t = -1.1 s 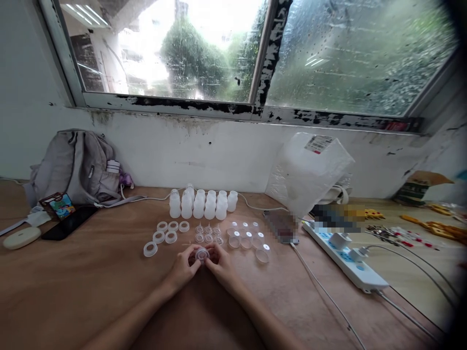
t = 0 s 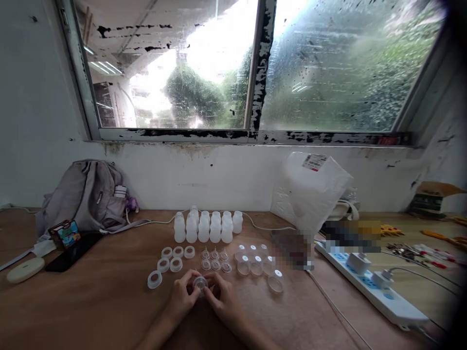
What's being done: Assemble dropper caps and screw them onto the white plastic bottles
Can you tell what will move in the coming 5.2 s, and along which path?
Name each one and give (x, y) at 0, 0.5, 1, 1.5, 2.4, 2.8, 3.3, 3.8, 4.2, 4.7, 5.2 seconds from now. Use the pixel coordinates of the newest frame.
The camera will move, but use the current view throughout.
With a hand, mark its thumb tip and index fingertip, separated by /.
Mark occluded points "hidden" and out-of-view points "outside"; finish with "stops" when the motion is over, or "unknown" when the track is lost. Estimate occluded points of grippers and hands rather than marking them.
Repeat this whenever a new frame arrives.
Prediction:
translucent white screw ring: (199, 283) (203, 285) (214, 271) (214, 272) (214, 274) (214, 276) (215, 274) (214, 272) (217, 275) (210, 270) (211, 274)
clear silicone nipple: (200, 284) (203, 285) (214, 271) (214, 271) (214, 274) (214, 276) (215, 274) (214, 273) (217, 275) (216, 269) (216, 271)
left hand: (199, 285)/(203, 278) (202, 285)/(207, 282) (214, 266)/(217, 266) (216, 267)/(216, 269) (214, 269)/(213, 272) (214, 271)/(212, 275) (215, 272)/(214, 274) (214, 275)/(214, 270) (215, 272)/(216, 273) (212, 265)/(213, 263) (216, 270)/(213, 270)
right hand: (204, 287)/(202, 281) (205, 282)/(207, 286) (216, 266)/(217, 271) (216, 266)/(214, 269) (216, 269)/(214, 271) (216, 271)/(216, 274) (217, 270)/(215, 272) (218, 275)/(216, 269) (219, 271)/(218, 273) (221, 263)/(217, 261) (220, 262)/(221, 271)

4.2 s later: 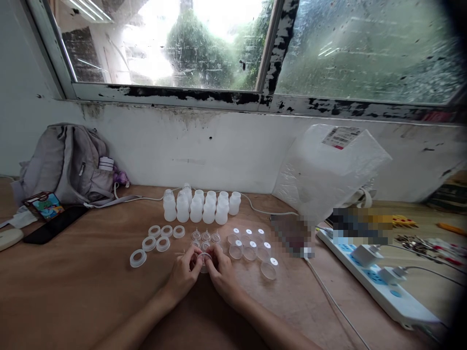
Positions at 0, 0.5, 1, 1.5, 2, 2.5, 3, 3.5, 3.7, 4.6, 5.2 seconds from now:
translucent white screw ring: (204, 261) (197, 255) (198, 259) (206, 263) (206, 264) (205, 262) (211, 242) (207, 249) (209, 250) (209, 258) (212, 256)
clear silicone nipple: (204, 261) (204, 255) (204, 256) (212, 258) (211, 258) (211, 256) (217, 241) (214, 245) (215, 246) (214, 253) (216, 250)
white plastic bottle: (196, 212) (196, 212) (196, 212) (196, 212) (196, 213) (183, 248) (188, 250) (191, 260) (193, 262) (192, 268) (197, 283)
left hand: (203, 258)/(204, 259) (200, 250)/(202, 247) (204, 256)/(201, 254) (195, 215)/(195, 210) (198, 209)/(197, 210) (179, 242)/(183, 238) (195, 258)/(189, 238) (199, 269)/(195, 250) (200, 270)/(196, 252) (201, 278)/(199, 257) (208, 277)/(212, 270)
right hand: (207, 257)/(206, 259) (209, 250)/(206, 246) (209, 248)/(209, 256) (215, 244)/(216, 256) (213, 245)/(214, 257) (214, 245)/(213, 255) (225, 233)/(222, 241) (214, 243)/(214, 242) (217, 244)/(215, 243) (216, 252)/(222, 257) (211, 262)/(201, 245)

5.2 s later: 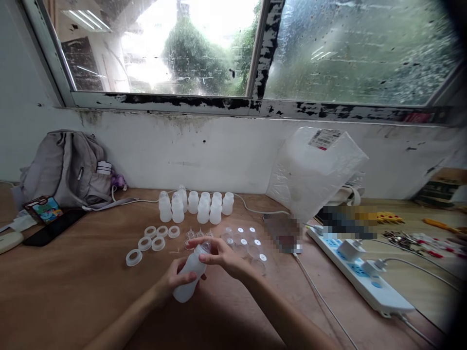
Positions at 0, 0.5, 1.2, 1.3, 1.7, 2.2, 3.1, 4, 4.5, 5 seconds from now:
translucent white screw ring: (202, 252) (209, 251) (205, 247) (206, 248) (206, 251) (206, 246) (202, 248) (200, 215) (188, 201) (189, 200)
clear silicone nipple: (206, 247) (212, 247) (210, 241) (211, 242) (210, 245) (211, 240) hidden (205, 209) hidden hidden
white plastic bottle: (188, 278) (201, 277) (197, 258) (198, 260) (196, 263) (195, 259) (191, 259) (185, 227) (187, 213) (186, 213)
clear dome cap: (259, 264) (259, 264) (259, 264) (259, 264) (238, 249) (211, 240) (207, 243) (205, 209) (188, 197) (188, 196)
left hand: (198, 272)/(203, 267) (212, 286)/(212, 274) (204, 264)/(198, 244) (204, 266)/(199, 246) (203, 269)/(199, 247) (201, 266)/(197, 245) (199, 264)/(195, 243) (185, 244)/(176, 225) (170, 241)/(168, 236) (165, 245)/(165, 239)
right hand: (200, 257)/(191, 242) (199, 253)/(195, 244) (241, 247)/(239, 240) (250, 251)/(249, 245) (245, 244)/(240, 239) (211, 230)/(218, 240) (201, 231)/(208, 244) (198, 211)/(202, 207) (184, 201)/(189, 194) (188, 197)/(193, 191)

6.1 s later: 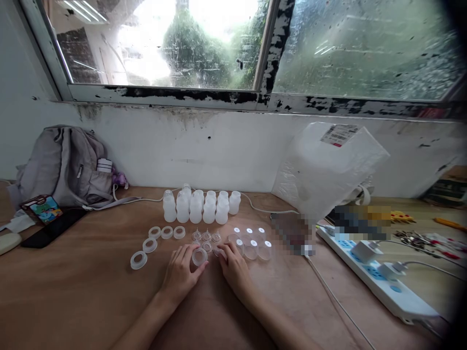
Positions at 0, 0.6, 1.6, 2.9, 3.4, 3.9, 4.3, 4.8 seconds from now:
translucent white screw ring: (199, 257) (205, 263) (205, 271) (207, 260) (208, 263) (207, 264) (209, 261) (210, 266)
clear silicone nipple: (217, 251) (218, 257) (212, 257) (209, 261) (210, 263) stops
left hand: (204, 261)/(201, 248) (208, 270)/(209, 255) (206, 266)/(208, 267) (207, 267)/(209, 256) (208, 269)/(210, 260) (207, 267)/(209, 262) (209, 266)/(210, 259) (208, 261)/(211, 264)
right hand: (223, 253)/(217, 248) (222, 260)/(218, 252) (220, 256)/(216, 254) (213, 266)/(210, 255) (213, 267)/(211, 260) (213, 269)/(210, 263) (212, 263)/(210, 261) (212, 260)/(213, 267)

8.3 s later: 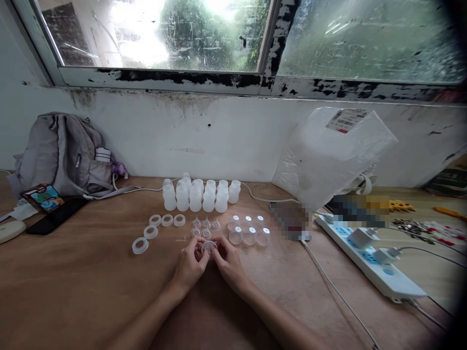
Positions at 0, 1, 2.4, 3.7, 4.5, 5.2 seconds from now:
translucent white screw ring: (209, 248) (205, 245) (180, 237) (185, 235) (197, 235) (199, 236)
clear silicone nipple: (209, 250) (209, 248) (178, 235) (179, 233) (191, 232) (192, 235)
white plastic bottle: (198, 186) (198, 186) (197, 184) (210, 245) (216, 245) (218, 245)
left hand: (208, 250)/(208, 245) (206, 243)/(208, 239) (180, 236)/(178, 232) (184, 232)/(182, 232) (192, 232)/(194, 231) (193, 233)/(196, 236)
right hand: (213, 248)/(209, 246) (214, 243)/(215, 245) (202, 185)/(201, 184) (215, 252)/(221, 229) (216, 254)/(217, 238) (222, 251)/(219, 235)

